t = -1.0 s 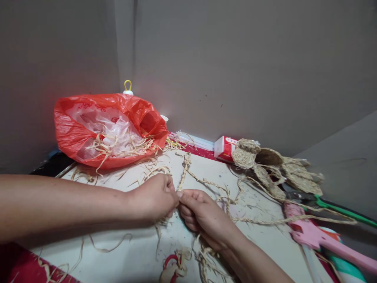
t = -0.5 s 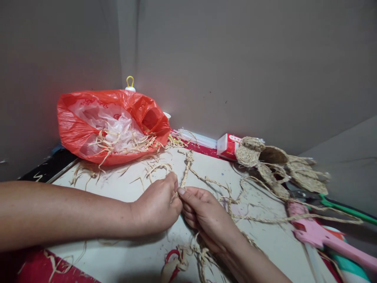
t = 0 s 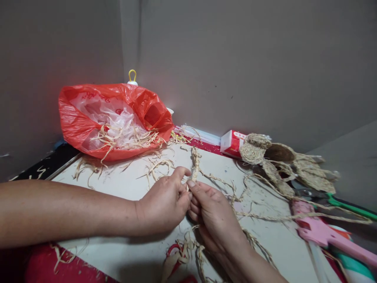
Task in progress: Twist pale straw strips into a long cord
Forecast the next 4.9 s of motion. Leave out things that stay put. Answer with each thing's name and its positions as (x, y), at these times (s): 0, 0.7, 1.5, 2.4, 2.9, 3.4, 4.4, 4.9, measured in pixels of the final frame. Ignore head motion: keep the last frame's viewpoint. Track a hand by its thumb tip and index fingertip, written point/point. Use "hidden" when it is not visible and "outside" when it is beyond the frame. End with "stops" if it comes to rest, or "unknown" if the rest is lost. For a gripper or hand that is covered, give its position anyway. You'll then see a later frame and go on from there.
twisted pale straw cord: (194, 175) (185, 173) (182, 178) (182, 180) (184, 180) (182, 178) stops
left hand: (188, 196)/(194, 182) (186, 189)/(184, 199) (183, 189)/(176, 194) (182, 191)/(176, 196) (188, 187)/(174, 200) (185, 188)/(182, 199) (184, 192)/(181, 204) (177, 193)/(178, 207)
right hand: (186, 179)/(190, 194) (179, 182)/(188, 199) (178, 189)/(184, 201) (176, 199)/(180, 218) (182, 203)/(181, 213) (164, 245)/(172, 255) (183, 191)/(190, 207) (178, 186)/(184, 206)

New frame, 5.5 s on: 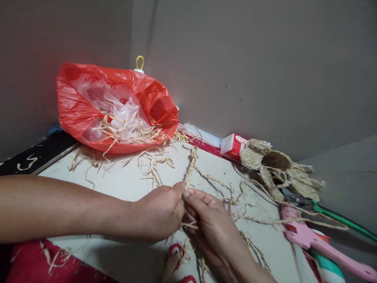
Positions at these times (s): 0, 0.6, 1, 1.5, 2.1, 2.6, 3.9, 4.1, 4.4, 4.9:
left hand: (181, 206)/(187, 208) (186, 189)/(182, 198) (181, 192)/(185, 206) (183, 192)/(176, 198) (189, 191)/(179, 200) (193, 191)/(189, 199) (193, 193)/(182, 199) (191, 187)/(184, 194) (186, 187)/(181, 192) (184, 200)/(182, 209)
right hand: (181, 188)/(192, 210) (183, 189)/(186, 201) (183, 193)/(184, 205) (185, 196)/(189, 212) (179, 203)/(180, 222) (151, 239)/(156, 249) (189, 185)/(202, 207) (189, 185)/(201, 207) (186, 185)/(199, 208) (185, 185)/(192, 206)

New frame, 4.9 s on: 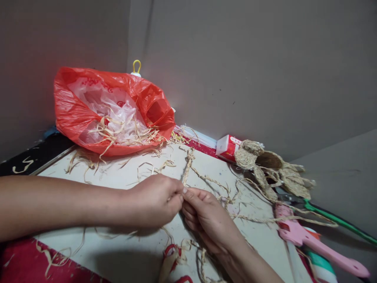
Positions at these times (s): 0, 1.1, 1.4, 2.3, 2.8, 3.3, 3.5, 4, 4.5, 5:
twisted pale straw cord: (186, 176) (184, 176) (183, 176) (182, 175) (181, 187) (185, 182) (185, 181) (185, 180) (186, 183) (186, 189)
loose pale straw strip: hidden hidden hidden hidden hidden hidden hidden (145, 131) (147, 138) (143, 139)
left hand: (180, 200)/(178, 209) (178, 193)/(178, 206) (179, 193)/(176, 206) (185, 192)/(176, 198) (178, 198)/(176, 204) (182, 201)/(174, 207) stops
right hand: (180, 186)/(188, 206) (176, 194)/(178, 207) (176, 196)/(178, 209) (195, 212)/(210, 235) (173, 170)/(163, 162) (141, 136)/(144, 138) (143, 151)/(147, 150) (147, 119)/(151, 123) (175, 139)/(173, 138) (153, 148)/(144, 148)

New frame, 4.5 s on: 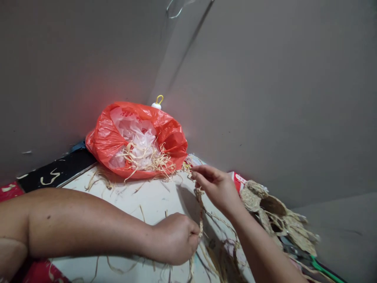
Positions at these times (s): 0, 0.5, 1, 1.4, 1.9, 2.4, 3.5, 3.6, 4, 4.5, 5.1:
twisted pale straw cord: (201, 220) (201, 227) (202, 218) (203, 214) (206, 213) (206, 215) (209, 212) stops
loose pale straw strip: (165, 165) (164, 167) (204, 206) (197, 214) (216, 250) (210, 246) (212, 250) (212, 251) (221, 263) (225, 279) (229, 278)
left hand: (195, 239)/(188, 245) (196, 241)/(189, 247) (195, 241)/(189, 246) (198, 241)/(191, 245) (209, 237)/(199, 245) (211, 236)/(203, 250) (213, 231)/(198, 240) (214, 232)/(197, 239) (221, 236)/(214, 256) (210, 236)/(204, 251) (210, 232)/(206, 249)
right hand: (193, 172)/(190, 170) (172, 178)/(164, 176) (215, 160)/(213, 159) (208, 176)/(207, 176) (214, 252)/(231, 280) (210, 245)/(223, 270) (206, 234)/(209, 247) (205, 234)/(209, 244) (203, 234)/(204, 243) (203, 237)/(218, 261) (210, 240)/(207, 251)

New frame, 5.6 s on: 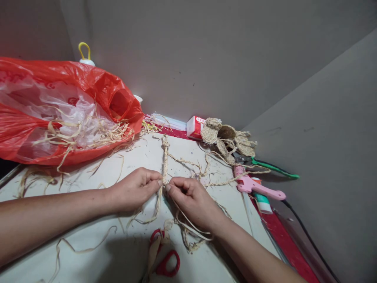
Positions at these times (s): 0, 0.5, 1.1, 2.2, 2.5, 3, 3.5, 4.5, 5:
twisted pale straw cord: (164, 167) (165, 168) (164, 168) (163, 164) (162, 167) (161, 169) (161, 170) (154, 170) (156, 169)
left hand: (164, 184)/(162, 197) (163, 185)/(164, 198) (165, 178)/(166, 188) (163, 172)/(158, 173) (159, 175)/(158, 184) (156, 184)/(154, 198) (154, 195)/(158, 195) (153, 190)/(155, 196) (156, 187)/(159, 198)
right hand: (165, 186)/(176, 200) (163, 184)/(168, 199) (159, 188)/(159, 204) (158, 176)/(160, 193) (156, 180)/(164, 198) (156, 186)/(157, 201) (152, 183)/(165, 201) (152, 185)/(157, 198) (155, 182)/(160, 196)

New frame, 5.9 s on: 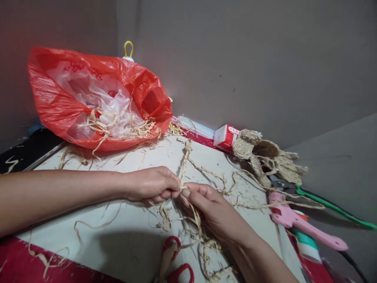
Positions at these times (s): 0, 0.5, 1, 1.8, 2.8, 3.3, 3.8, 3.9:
left hand: (182, 192)/(173, 196) (184, 186)/(176, 195) (179, 188)/(169, 194) (187, 190)/(183, 202) (188, 183)/(177, 195) (186, 189)/(178, 197) (175, 198)/(171, 213) (174, 201)/(172, 213)
right hand: (181, 188)/(186, 206) (185, 188)/(187, 204) (184, 194)/(202, 214) (176, 202)/(175, 206) (177, 183)/(175, 196) (181, 186)/(187, 206) (177, 186)/(182, 207) (175, 186)/(184, 209)

